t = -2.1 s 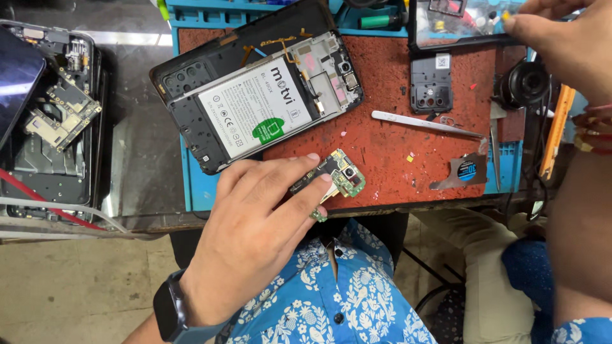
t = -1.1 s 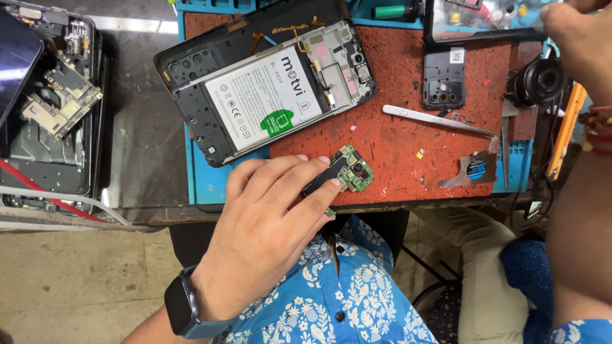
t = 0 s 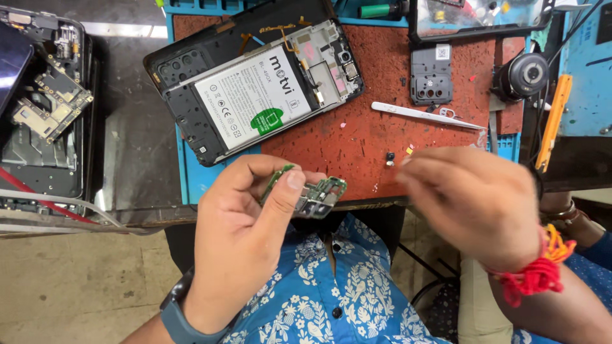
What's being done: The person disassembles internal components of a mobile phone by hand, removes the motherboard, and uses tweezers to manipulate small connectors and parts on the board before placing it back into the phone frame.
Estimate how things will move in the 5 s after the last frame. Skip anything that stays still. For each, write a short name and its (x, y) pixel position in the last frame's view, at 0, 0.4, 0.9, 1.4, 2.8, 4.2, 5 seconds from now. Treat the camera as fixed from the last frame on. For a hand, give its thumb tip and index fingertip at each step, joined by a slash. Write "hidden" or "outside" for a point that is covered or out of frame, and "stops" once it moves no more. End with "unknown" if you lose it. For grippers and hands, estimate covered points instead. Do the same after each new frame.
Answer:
green phone motherboard: (308, 193) (325, 194) (336, 198) (342, 199) (350, 224) (371, 265) (339, 238)
small black camera module: (390, 159) (390, 159) (395, 156) (396, 189) hidden hidden (368, 246)
left hand: (292, 178)/(299, 173) (320, 207)/(323, 162) (333, 211)/(329, 156) (337, 209)/(336, 166) (362, 237)/(360, 203) (370, 276)/(376, 251) (349, 252)/(337, 229)
right hand: (403, 176)/(409, 167) (399, 168)/(399, 144) (398, 165)/(400, 149) (400, 198)/(404, 180) (387, 251)/(381, 217) (402, 295)/(393, 261) (387, 254)/(392, 216)

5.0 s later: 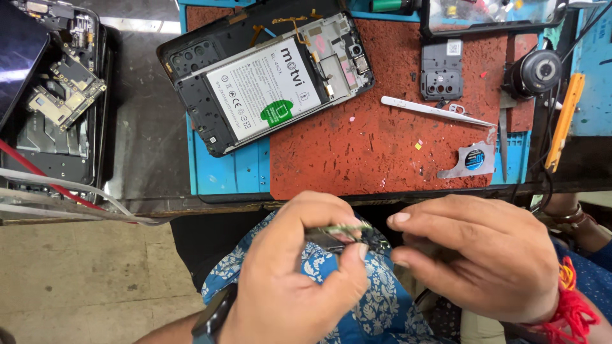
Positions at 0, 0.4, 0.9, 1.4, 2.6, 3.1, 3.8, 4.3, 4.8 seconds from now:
green phone motherboard: (349, 236) (346, 244) (373, 283) (381, 297) (390, 287) (390, 298) (391, 309) (388, 317) (366, 251)
small black camera module: (380, 245) (381, 250) (384, 257) (387, 259) hidden hidden hidden hidden hidden
left hand: (358, 251)/(348, 227) (360, 256)/(349, 235) (381, 282)/(372, 264) (379, 293)/(381, 280) (372, 289)/(391, 273) (378, 299)/(395, 282) (382, 300)/(401, 290) (387, 313)/(393, 294) (380, 264)/(377, 234)
right hand: (396, 254)/(402, 216) (389, 275)/(393, 234) (389, 269)/(401, 255) (392, 276)/(404, 264) (403, 298)/(409, 267) (401, 301)/(406, 274) (415, 314)/(411, 286) (418, 315)/(405, 290) (399, 268)/(398, 240)

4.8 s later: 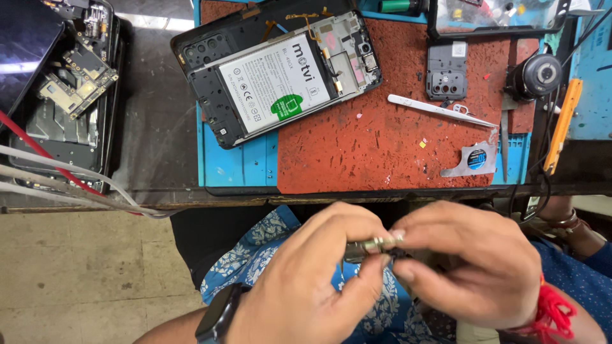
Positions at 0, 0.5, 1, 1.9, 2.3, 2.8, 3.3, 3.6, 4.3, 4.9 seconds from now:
green phone motherboard: (371, 247) (369, 227) (388, 239) (391, 237) (405, 248) (419, 275) (374, 232) (361, 214) (358, 186) (324, 203)
left hand: (386, 259)/(384, 229) (366, 253)/(376, 199) (374, 266)/(389, 207) (379, 265)/(394, 212) (381, 270)/(403, 224) (378, 293)/(408, 265) (364, 257)/(376, 201) (354, 231)/(356, 191) (331, 186)/(347, 158) (284, 167)/(332, 159)
right hand: (402, 265)/(403, 237) (401, 233)/(402, 214) (415, 233)/(429, 217) (405, 233)/(414, 218) (402, 235)/(420, 221) (409, 284)/(449, 225) (418, 254)/(450, 167) (512, 172)/(523, 130) (576, 23)/(587, 9) (561, 20)/(571, 8)

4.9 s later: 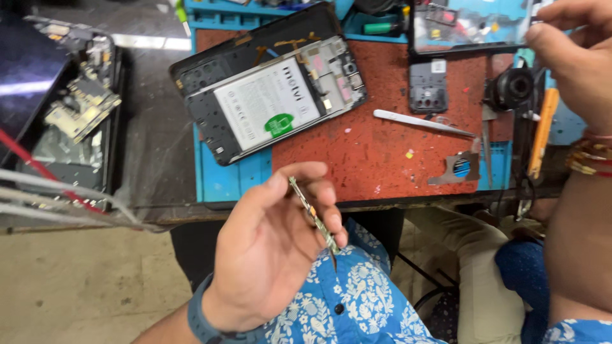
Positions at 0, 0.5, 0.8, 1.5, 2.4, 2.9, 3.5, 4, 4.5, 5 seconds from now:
green phone motherboard: (314, 214) (308, 231) (309, 226) (313, 217) (309, 211) (333, 192) (343, 195) (345, 196) (341, 195) (340, 198)
small black camera module with flex connector: hidden hidden hidden hidden hidden hidden (365, 185) (364, 199) (363, 212) (366, 220)
left hand: (275, 180)/(320, 172) (251, 152)/(362, 151) (245, 145)/(361, 138) (256, 143)/(359, 133) (270, 148)/(343, 124) (298, 135)/(361, 107) (312, 139)/(371, 109) (319, 136)/(377, 111) (313, 134)/(374, 113) (315, 133)/(360, 144)
right hand: (536, 34)/(544, 23) (527, 32)/(532, 26) (533, 30)/(532, 25) (529, 35)/(539, 24) (505, 27)/(506, 25) (369, 202)/(369, 185) (381, 192)/(370, 171) (403, 202)/(403, 186) (383, 222)/(373, 204) (380, 229)/(373, 210)

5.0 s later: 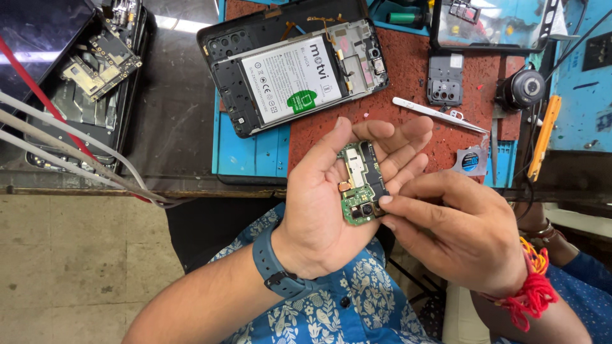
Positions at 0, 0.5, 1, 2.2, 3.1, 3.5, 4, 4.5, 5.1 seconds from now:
green phone motherboard: (361, 183) (360, 183) (359, 183) (386, 237) (400, 217) (353, 213) (346, 202) (345, 195) (350, 197)
small black camera module with flex connector: (380, 210) (383, 205) hidden hidden hidden (367, 237) (372, 237) (368, 238) (368, 222)
left hand: (340, 119)/(386, 131) (336, 119)/(377, 134) (328, 123)/(360, 139) (374, 175)/(404, 189) (405, 229)/(443, 180) (338, 189)/(358, 139) (313, 161)/(353, 154) (313, 151)/(366, 139) (330, 179)/(379, 119)
right hand: (392, 220)/(388, 199) (391, 219)/(388, 211) (382, 215)/(387, 206) (397, 229)/(405, 222) (391, 249)/(417, 238) (334, 266)/(380, 200) (466, 130)/(443, 116) (466, 123)/(460, 115) (391, 226)/(390, 215)

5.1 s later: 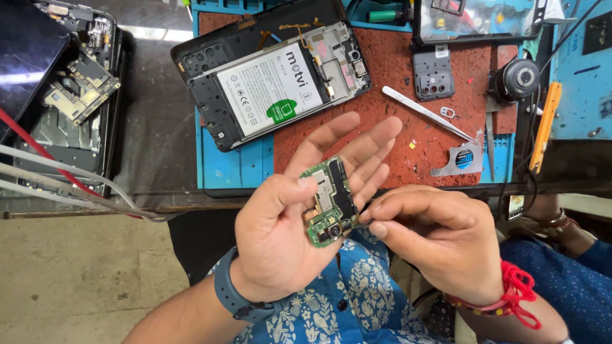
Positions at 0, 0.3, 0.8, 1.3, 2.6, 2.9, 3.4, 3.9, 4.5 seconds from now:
green phone motherboard: (328, 202) (329, 206) (328, 209) (326, 207) (329, 200) (333, 205) (335, 206) (336, 207) (341, 213)
small black camera module with flex connector: (358, 223) (362, 217) (360, 221) (351, 225) (352, 225) (355, 235) (356, 236) (356, 238) (370, 243)
left hand: (304, 186)/(355, 119) (315, 199)/(358, 116) (314, 203)/(354, 124) (312, 199)/(353, 120) (312, 168)/(366, 121) (318, 172)/(375, 125) (319, 174)/(380, 123) (324, 172)/(383, 125) (348, 240)/(377, 201)
right hand: (382, 226)/(380, 214) (376, 222)/(374, 212) (372, 228)/(372, 210) (372, 231)/(358, 215) (379, 228)/(363, 219) (373, 238)/(369, 226) (373, 241)/(369, 233) (373, 243)/(366, 239) (382, 247)/(375, 244)

